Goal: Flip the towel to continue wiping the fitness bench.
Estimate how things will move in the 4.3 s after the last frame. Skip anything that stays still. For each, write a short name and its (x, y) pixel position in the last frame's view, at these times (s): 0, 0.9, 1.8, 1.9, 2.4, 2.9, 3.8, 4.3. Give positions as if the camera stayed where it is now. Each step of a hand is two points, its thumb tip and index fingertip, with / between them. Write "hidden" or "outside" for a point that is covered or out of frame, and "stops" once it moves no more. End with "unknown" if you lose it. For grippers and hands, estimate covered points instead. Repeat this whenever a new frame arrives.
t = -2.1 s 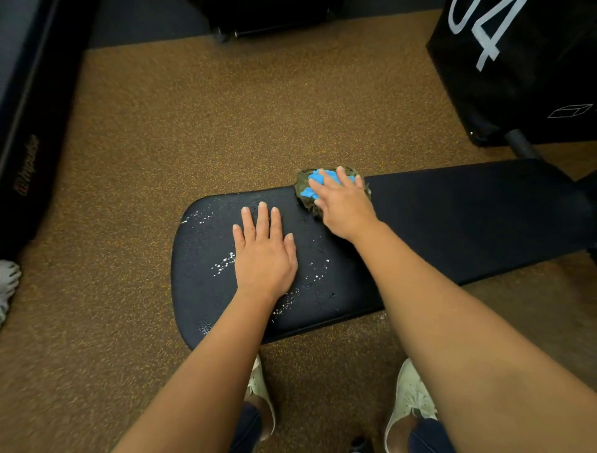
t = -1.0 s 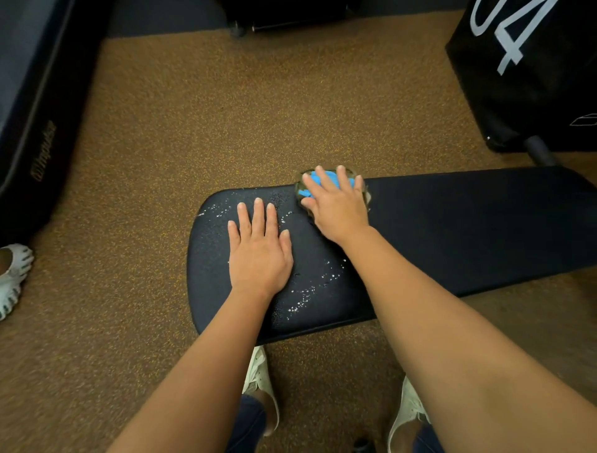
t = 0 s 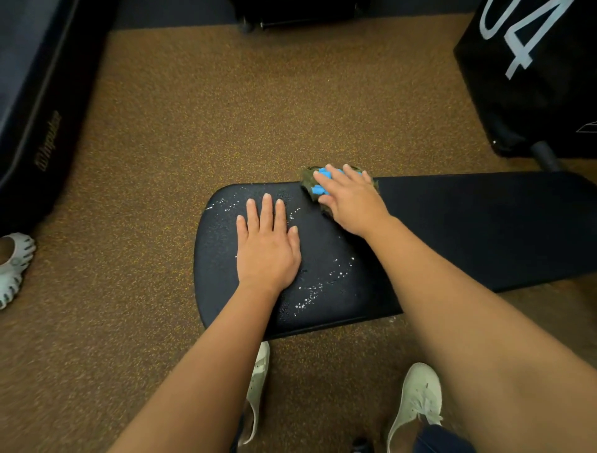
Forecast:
folded olive, blue and beige towel: (336, 187) (332, 183) (345, 179) (325, 180) (303, 181) (284, 187) (276, 186) (272, 188)
left hand: (294, 227)/(277, 202) (291, 226)/(276, 200) (291, 227)/(275, 201) (291, 228)/(275, 201) (290, 227)/(274, 202) (290, 227)/(270, 201) (274, 228)/(250, 204) (270, 238)/(249, 215)
right hand: (322, 194)/(319, 170) (319, 185)/(315, 167) (340, 172)/(344, 170) (315, 175)/(321, 173) (292, 179)/(299, 177) (278, 184)/(280, 176) (268, 185)/(271, 178) (272, 194)/(259, 176)

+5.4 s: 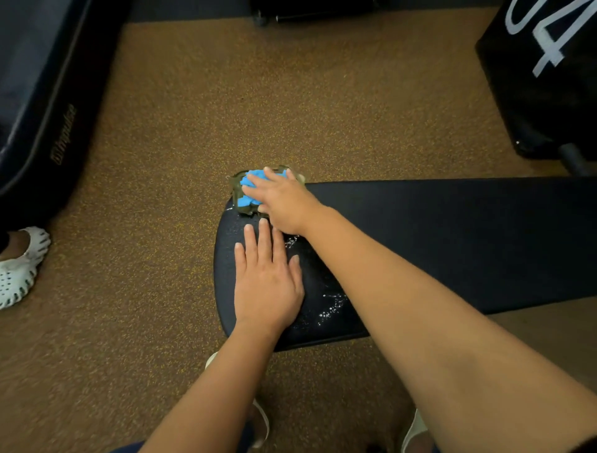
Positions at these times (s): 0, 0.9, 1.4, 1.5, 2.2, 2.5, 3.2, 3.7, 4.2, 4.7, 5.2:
folded olive, blue and beige towel: (262, 190) (247, 196) (250, 196) (248, 197) (250, 192) (263, 189) (283, 192) (314, 201) (315, 204) (306, 220) (314, 233)
left hand: (292, 257)/(271, 231) (292, 266)/(273, 239) (294, 266)/(275, 239) (293, 266)/(274, 239) (291, 269)/(274, 242) (286, 279)/(263, 252) (286, 278)/(263, 249) (287, 278)/(264, 247) (279, 278)/(263, 247) stops
right hand: (262, 201)/(243, 183) (257, 207)/(233, 202) (263, 203)/(239, 198) (253, 206)/(230, 201) (236, 214)/(224, 191) (253, 212)/(240, 189) (276, 212)/(264, 195) (308, 220)/(295, 200) (297, 226)/(294, 200) (289, 248)/(282, 219) (309, 264)/(295, 240)

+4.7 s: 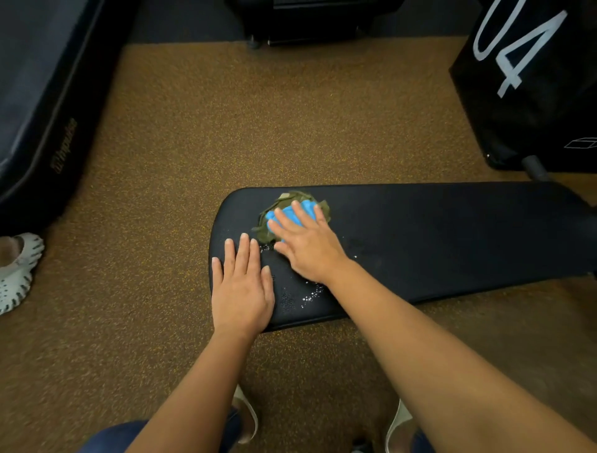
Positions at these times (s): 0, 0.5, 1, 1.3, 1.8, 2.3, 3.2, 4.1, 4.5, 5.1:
folded olive, blue and beige towel: (291, 218) (298, 228) (332, 218) (342, 227) (343, 236) (343, 237) (349, 242) (332, 252) (338, 256) (320, 277)
right hand: (276, 241)/(270, 217) (293, 255)/(281, 235) (324, 236)/(317, 219) (338, 246)/(329, 230) (329, 257)/(323, 237) (329, 256)/(331, 234) (333, 254)/(335, 233) (309, 264)/(317, 242) (317, 269)/(325, 252) (307, 298)/(308, 273)

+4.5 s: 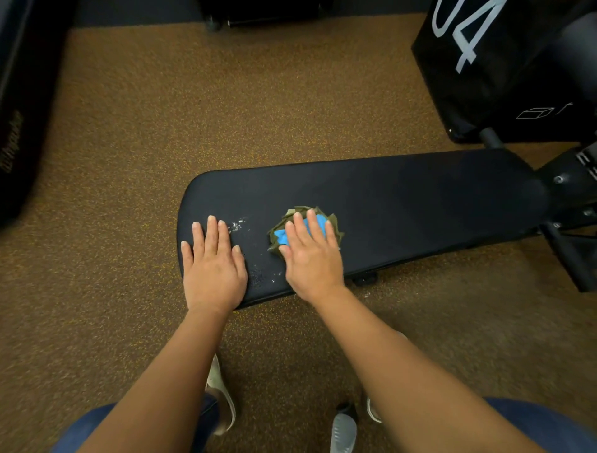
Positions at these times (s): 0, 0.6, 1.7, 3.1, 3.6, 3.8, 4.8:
folded olive, blue and beige towel: (305, 231) (290, 252) (306, 241) (300, 251) (282, 243) (273, 266) (285, 253)
right hand: (285, 244)/(293, 228) (277, 273)/(277, 249) (285, 258)/(287, 237) (296, 267)/(286, 250) (278, 257)/(272, 242) (266, 291)/(254, 272) (268, 267)/(273, 245)

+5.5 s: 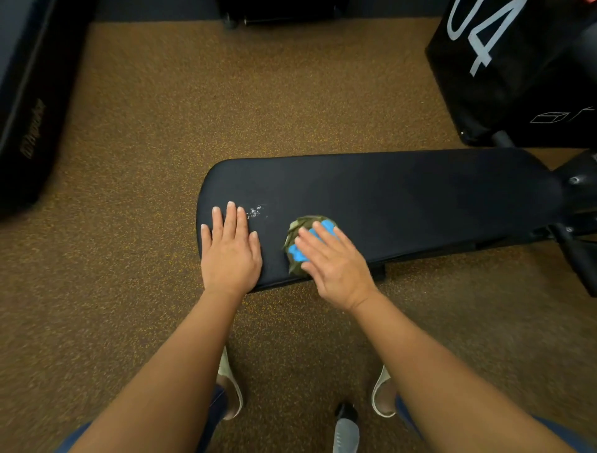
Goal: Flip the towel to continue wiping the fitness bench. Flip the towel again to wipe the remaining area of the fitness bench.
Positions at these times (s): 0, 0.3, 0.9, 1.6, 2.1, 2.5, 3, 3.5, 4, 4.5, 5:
folded olive, blue and beige towel: (311, 243) (299, 254) (335, 246) (325, 259) (322, 257) (301, 259) (248, 219) (238, 241) (244, 250) (248, 248) (243, 243)
left hand: (251, 231)/(236, 207) (251, 232)/(236, 208) (251, 234)/(236, 210) (251, 235)/(236, 211) (250, 235)/(236, 210) (251, 234)/(236, 209) (248, 224)/(249, 208) (246, 226)/(243, 212) (283, 263)/(261, 228) (276, 265)/(274, 236) (264, 259)/(263, 232)
right hand: (304, 259)/(301, 238) (290, 273)/(287, 249) (314, 251)/(329, 234) (300, 264)/(316, 247) (303, 263)/(313, 245) (282, 262)/(284, 251) (258, 224)/(250, 208) (262, 231)/(249, 228) (297, 261)/(304, 233) stops

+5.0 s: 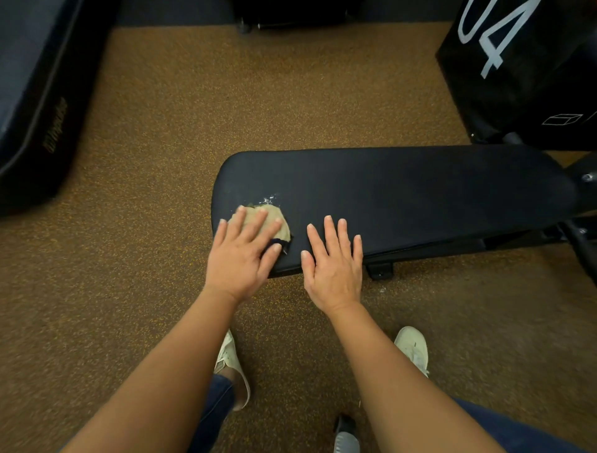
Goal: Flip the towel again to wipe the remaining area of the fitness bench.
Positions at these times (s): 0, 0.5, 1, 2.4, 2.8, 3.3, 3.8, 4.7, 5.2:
folded olive, blue and beige towel: (257, 230) (257, 216) (260, 213) (248, 205) (250, 204) (254, 199) (265, 203) (249, 198) (245, 193)
left hand: (277, 246)/(276, 221) (286, 228)/(269, 204) (286, 228)/(278, 204) (270, 216)/(260, 195) (271, 217)/(263, 192) (276, 207)/(268, 185) (288, 215)/(279, 193) (272, 210)/(259, 189) (270, 203)/(249, 179)

